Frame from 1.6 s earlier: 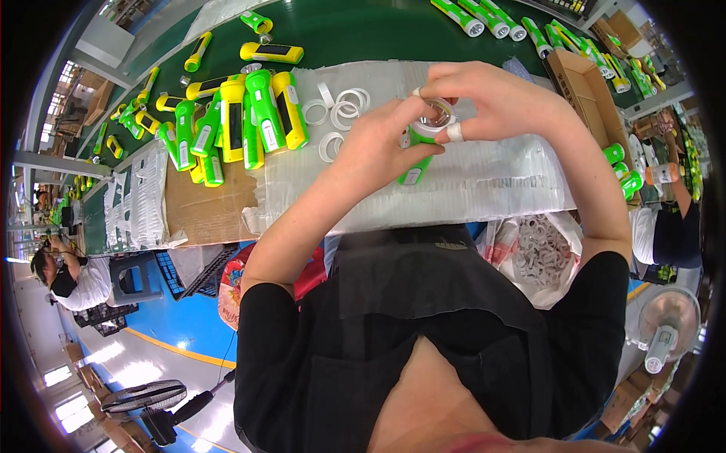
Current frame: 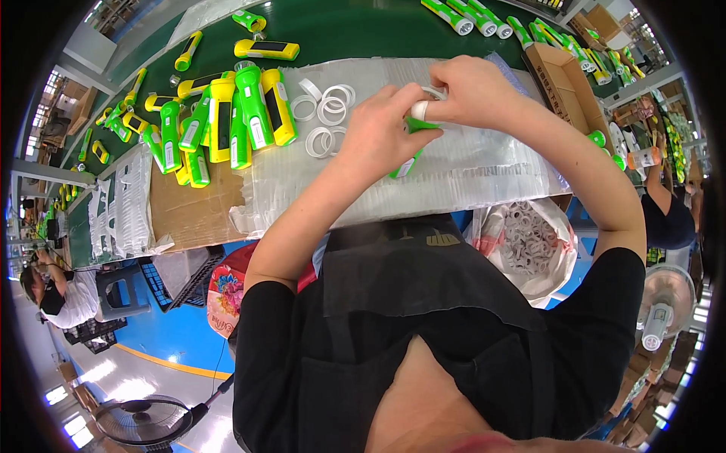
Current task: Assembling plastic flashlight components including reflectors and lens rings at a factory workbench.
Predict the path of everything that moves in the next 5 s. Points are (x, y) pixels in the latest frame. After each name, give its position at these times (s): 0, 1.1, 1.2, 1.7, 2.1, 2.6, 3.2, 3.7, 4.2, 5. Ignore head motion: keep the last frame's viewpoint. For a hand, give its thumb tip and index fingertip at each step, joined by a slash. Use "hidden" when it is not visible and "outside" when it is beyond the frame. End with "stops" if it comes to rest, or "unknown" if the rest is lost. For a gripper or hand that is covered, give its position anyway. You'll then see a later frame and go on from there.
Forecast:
green and yellow flashlight: (413, 142) (398, 22) (406, 15) (452, 16) stops
yellow and green flashlight with solar panel: (267, 50) (267, 50) (267, 50) (367, 57) (429, 169) (415, 192) (461, 176) (442, 176) (407, 181) (389, 140)
white plastic lens ring: (431, 100) hidden hidden (466, 28) stops
white plastic lens ring: (337, 140) (337, 140) (337, 140) (337, 140) (337, 140) (337, 140) (337, 140) (337, 140) (337, 140) (359, 100)
silver reflector: hidden hidden hidden hidden (426, 104) (443, 120) (460, 138) (438, 137) (419, 125) (388, 106)
clear plastic lens: hidden hidden hidden hidden hidden hidden (424, 124) (428, 120) (413, 114) (388, 104)
left hand: (434, 130)/(424, 106) (329, 44)/(332, 17) (316, 46)/(325, 23) (375, 86)/(400, 73) (370, 105)/(377, 100) (397, 125)/(419, 133) (421, 135)/(418, 106) (425, 142)/(435, 115) (388, 142)/(406, 125) (379, 133)/(366, 104)
right hand: (428, 116)/(440, 88) (430, 10)/(430, 11) (431, 10)/(434, 12) (389, 45)/(378, 64) (428, 124)/(394, 134) (402, 152)/(383, 150) (469, 134)/(448, 127) (440, 136)/(420, 129) (391, 137)/(375, 133) (374, 113)/(363, 96)

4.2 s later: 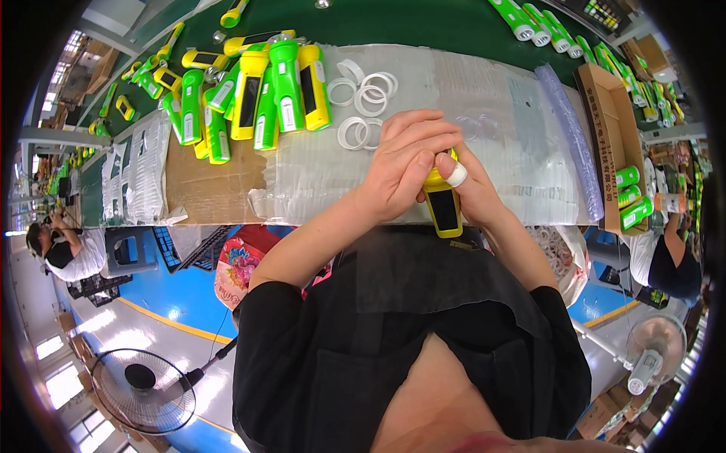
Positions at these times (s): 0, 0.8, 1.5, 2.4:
yellow and green flashlight with solar panel: (444, 195) (431, 145) (448, 158) (453, 151)
white plastic lens ring: (372, 134) (408, 102) (442, 120) (470, 107)
silver reflector: (467, 138) (437, 112) (447, 125) hidden
clear plastic lens: (463, 126) (438, 111) (447, 123) hidden
left hand: (432, 154)/(454, 138) (424, 143)/(415, 108) (445, 157)/(451, 120) (472, 142)/(475, 113)
right hand: (437, 150)/(418, 137) (422, 118)/(411, 94) (450, 139)/(461, 98) (463, 131)/(491, 110)

